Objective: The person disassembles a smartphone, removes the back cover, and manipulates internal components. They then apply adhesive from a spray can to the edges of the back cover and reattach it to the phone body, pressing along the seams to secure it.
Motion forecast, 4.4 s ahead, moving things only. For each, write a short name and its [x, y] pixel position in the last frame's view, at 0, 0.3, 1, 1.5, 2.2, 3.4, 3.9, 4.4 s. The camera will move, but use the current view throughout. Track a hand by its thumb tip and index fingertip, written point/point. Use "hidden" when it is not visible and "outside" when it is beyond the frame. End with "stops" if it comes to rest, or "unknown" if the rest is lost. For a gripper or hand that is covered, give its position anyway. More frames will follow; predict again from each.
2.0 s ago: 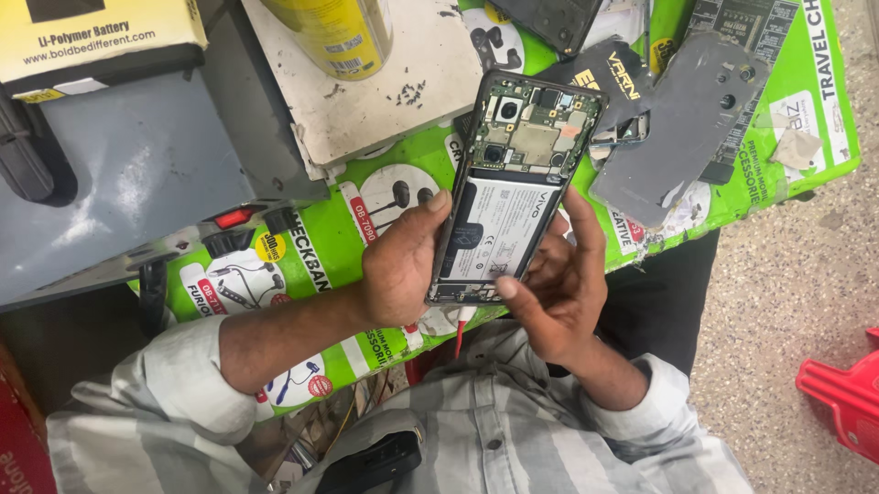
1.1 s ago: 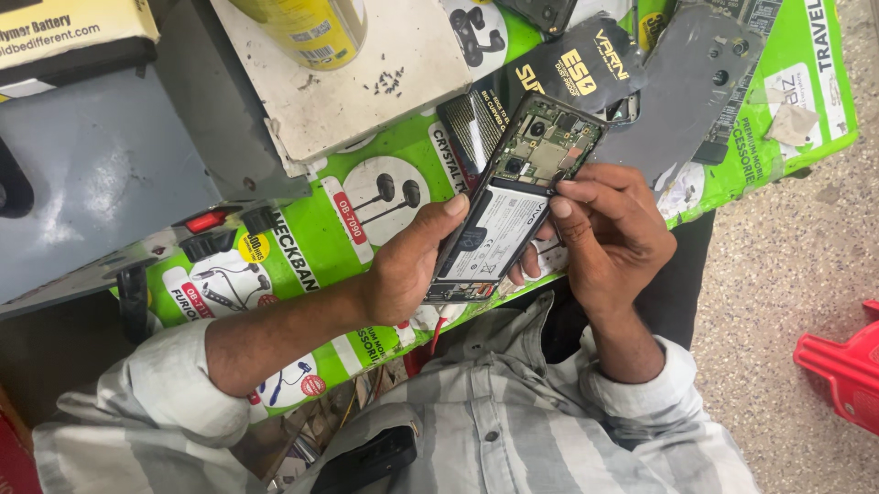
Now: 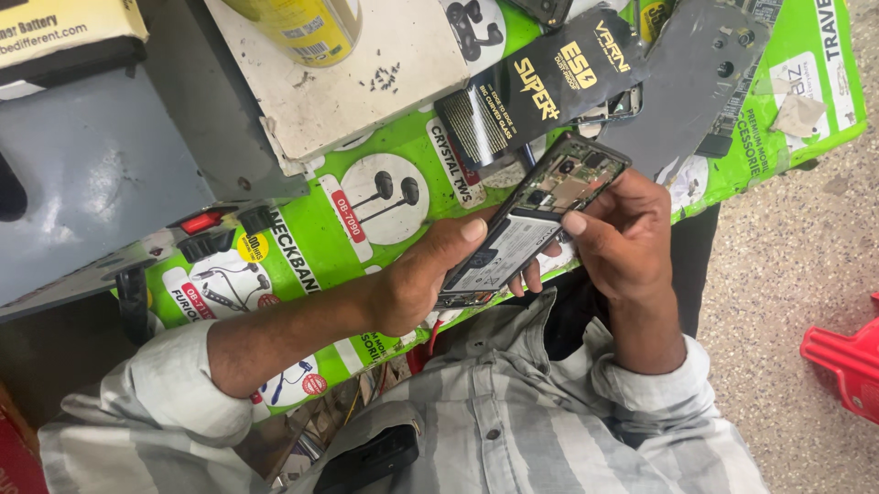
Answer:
opened Vivo smartphone: [530, 221] [532, 223] [525, 240] [524, 237] [507, 206] [472, 186] stops
red charging cable with white plug: [434, 329] [433, 330] [413, 340] [413, 339] [421, 362] [438, 340] [456, 330] [454, 331]
left hand: [476, 220]/[549, 239] [480, 222]/[547, 250] [492, 247]/[548, 200] [495, 250]/[551, 200] [519, 266]/[462, 147] [425, 175]/[519, 176] [397, 137]/[529, 153] [399, 146]/[528, 152]
right hand: [572, 216]/[570, 170] [573, 221]/[574, 180] [568, 226]/[568, 201] [567, 226]/[567, 195] [500, 290]/[503, 273] [526, 265]/[548, 230] [538, 239]/[555, 224] [540, 244]/[557, 229]

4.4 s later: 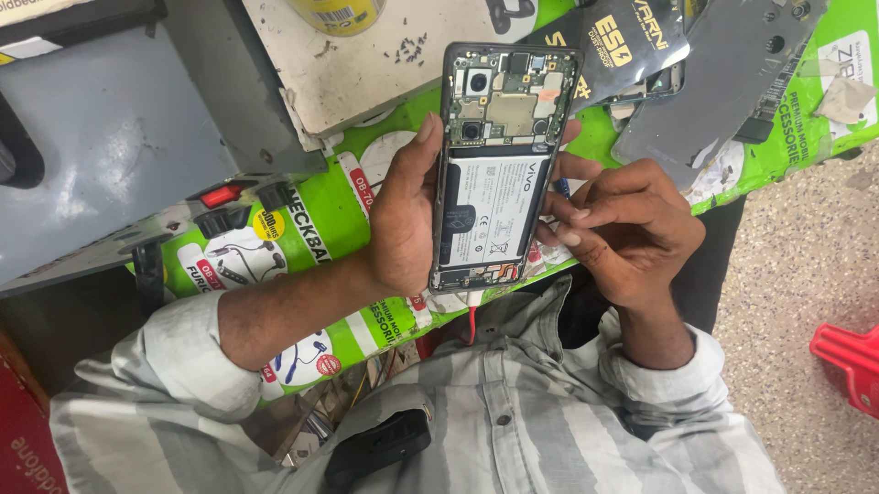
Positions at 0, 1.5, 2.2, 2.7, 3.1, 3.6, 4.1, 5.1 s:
opened Vivo smartphone: [500, 167] [514, 179] [522, 189] [519, 195] [537, 234] [548, 252] [553, 260] [551, 264]
red charging cable with white plug: [472, 313] [467, 315] [466, 314] [462, 320] [429, 331] [430, 333] hidden hidden
left hand: [425, 115]/[559, 128] [457, 130]/[559, 151] [464, 144]/[558, 169] [468, 148]/[565, 174] [517, 193]/[570, 245] [531, 238]/[577, 277] [536, 249]/[567, 291] [537, 247]/[563, 297]
right hand: [563, 227]/[582, 212] [560, 230]/[572, 212] [559, 236]/[571, 219] [567, 231]/[665, 165] [576, 224]/[620, 133] [598, 232]/[613, 194] [588, 242]/[588, 221] [590, 235]/[598, 223]

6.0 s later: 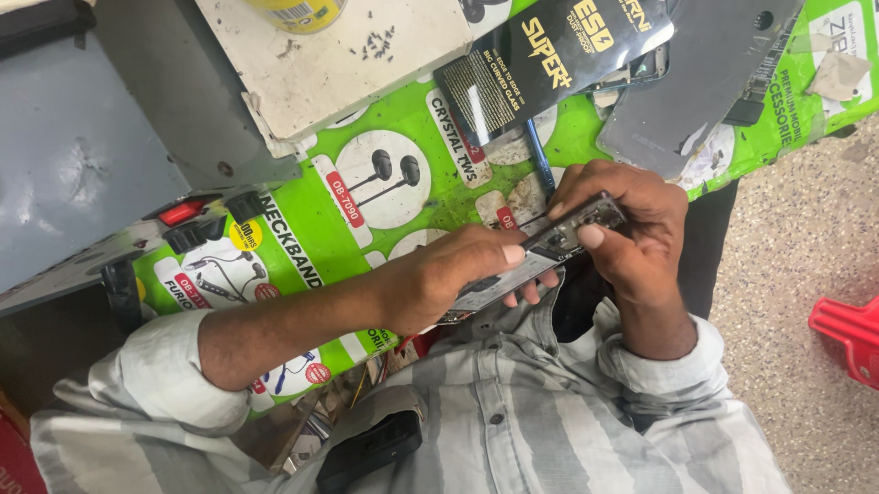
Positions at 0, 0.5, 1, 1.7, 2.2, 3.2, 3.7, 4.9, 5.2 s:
opened Vivo smartphone: [533, 258] [553, 278] [547, 297] [509, 228] [505, 230] [516, 227] [513, 228] [511, 223] [523, 225]
red charging cable with white plug: hidden hidden hidden hidden [388, 354] [404, 343] [403, 347] stops
left hand: [511, 247]/[550, 287] [528, 309]/[562, 280] [524, 350]/[550, 287] [488, 293]/[491, 182] [477, 287]/[494, 184] [482, 279]/[517, 169] [486, 278]/[521, 170] [485, 272]/[522, 166] [479, 264]/[534, 160]
right hand: [587, 236]/[566, 214] [612, 285]/[600, 256] [621, 332]/[599, 307] [556, 255]/[565, 244] [592, 233]/[559, 254] [595, 241]/[560, 261] [605, 237]/[559, 258] [577, 253]/[552, 256] [599, 236]/[556, 257]

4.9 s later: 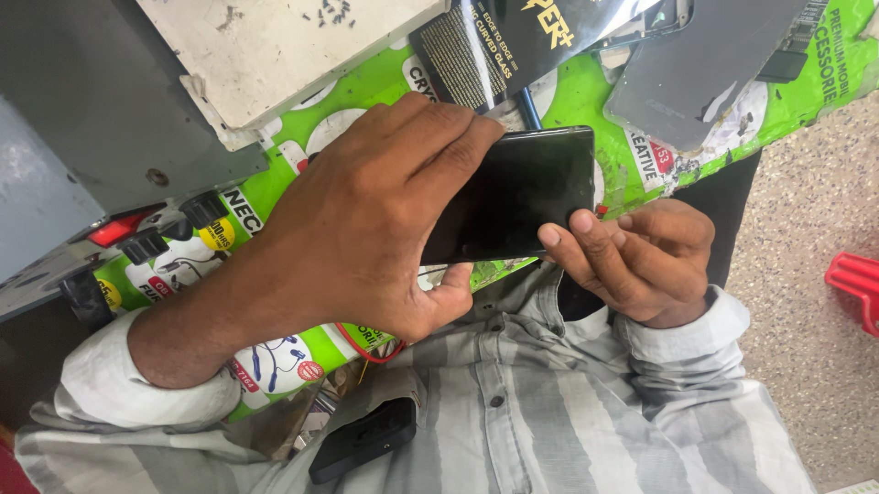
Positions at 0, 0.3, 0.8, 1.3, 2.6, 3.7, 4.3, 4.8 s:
opened Vivo smartphone: [490, 199] [504, 201] [514, 203] [514, 200] [532, 176] [510, 135] [501, 146] [308, 125]
red charging cable with white plug: [365, 353] [364, 352] [363, 353] [362, 355] [366, 372] [366, 397] [382, 402] [457, 274]
left hand: [455, 264]/[492, 136] [448, 255]/[505, 131] [451, 255]/[507, 129] [452, 256]/[505, 127] [487, 268]/[503, 87] [474, 235]/[395, 214] [473, 254]/[406, 68] [334, 175]/[417, 52]
right hand: [572, 226]/[542, 234] [599, 205]/[546, 233] [583, 205]/[549, 250] [616, 214]/[554, 243] [577, 207]/[612, 219] [608, 153]/[611, 147] [606, 151]/[605, 143] [463, 290]/[471, 249]

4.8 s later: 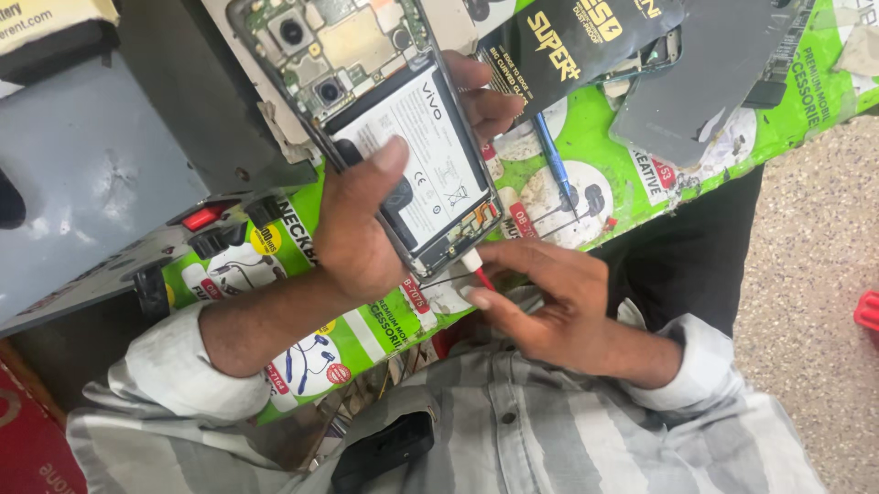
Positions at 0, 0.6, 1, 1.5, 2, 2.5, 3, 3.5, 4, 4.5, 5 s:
opened Vivo smartphone: [378, 126] [389, 132] [446, 155] [526, 198] [524, 208] [521, 205] [438, 164] [464, 243] [473, 244] [470, 261] [534, 214]
black ESD Super+ plastic card: [563, 44] [563, 44] [563, 44] [563, 44] [563, 44] [563, 44] [563, 44] outside [819, 112] [751, 195] [704, 304]
red charging cable with white plug: [479, 272] [515, 272] [459, 320] hidden hidden hidden hidden hidden hidden hidden hidden
left hand: [395, 157]/[455, 82] [478, 168]/[449, 70] [498, 195]/[519, 132] [535, 246]/[559, 201] [531, 258]/[551, 221] [526, 257]/[544, 230] [442, 129]/[487, 105] [479, 175]/[506, 125] [489, 153]/[537, 155] [509, 196]/[556, 216] [508, 208]/[543, 202]
right hand: [484, 288]/[492, 250] [496, 268]/[507, 240] [499, 364]/[505, 333] [565, 203]/[584, 186] [552, 213]/[577, 193] [556, 211]/[573, 200] [611, 116]/[651, 36] outside [754, 146]/[775, 106] [590, 213]/[630, 194] [561, 237]/[597, 226]

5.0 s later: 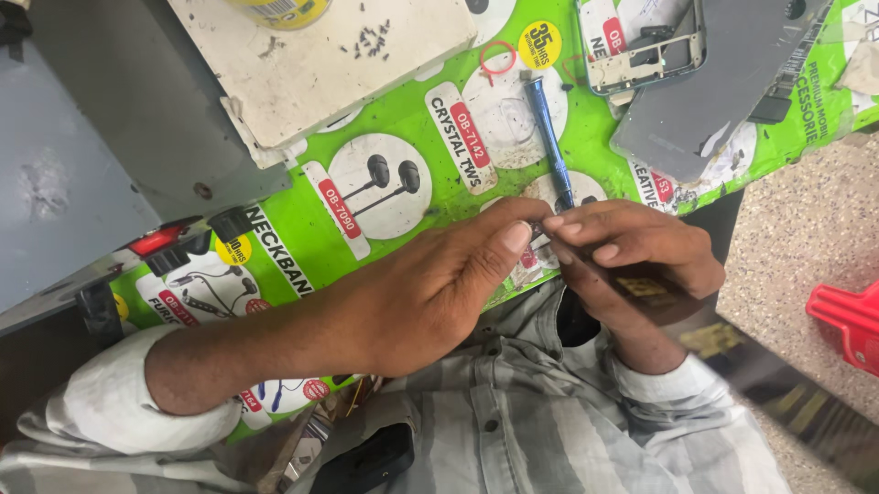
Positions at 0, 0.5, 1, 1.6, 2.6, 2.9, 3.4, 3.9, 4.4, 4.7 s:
opened Vivo smartphone: [537, 233] [537, 237] [531, 236] [522, 243] [519, 248] [517, 248] [508, 259] [501, 261] [503, 271] [508, 264]
black ESD Super+ plastic card: [721, 346] [705, 353] [703, 349] [669, 368] [669, 372] [669, 370] [647, 374] [615, 370] [627, 370] [650, 364]
left hand: [514, 233]/[543, 214] [517, 248]/[532, 207] [513, 245]/[531, 208] [510, 272]/[520, 210] [510, 270]/[522, 210] [510, 270]/[520, 215] [497, 307]/[502, 200] [493, 311]/[500, 206] [492, 318]/[500, 216] [492, 309]/[502, 213]
right hand: [562, 256]/[605, 249] [556, 257]/[596, 253] [560, 266]/[596, 256] [541, 280]/[568, 256] [546, 283]/[572, 260] [545, 286]/[572, 260] [545, 280]/[563, 265] [543, 296]/[545, 275] [555, 304]/[544, 277] [552, 291]/[552, 267]

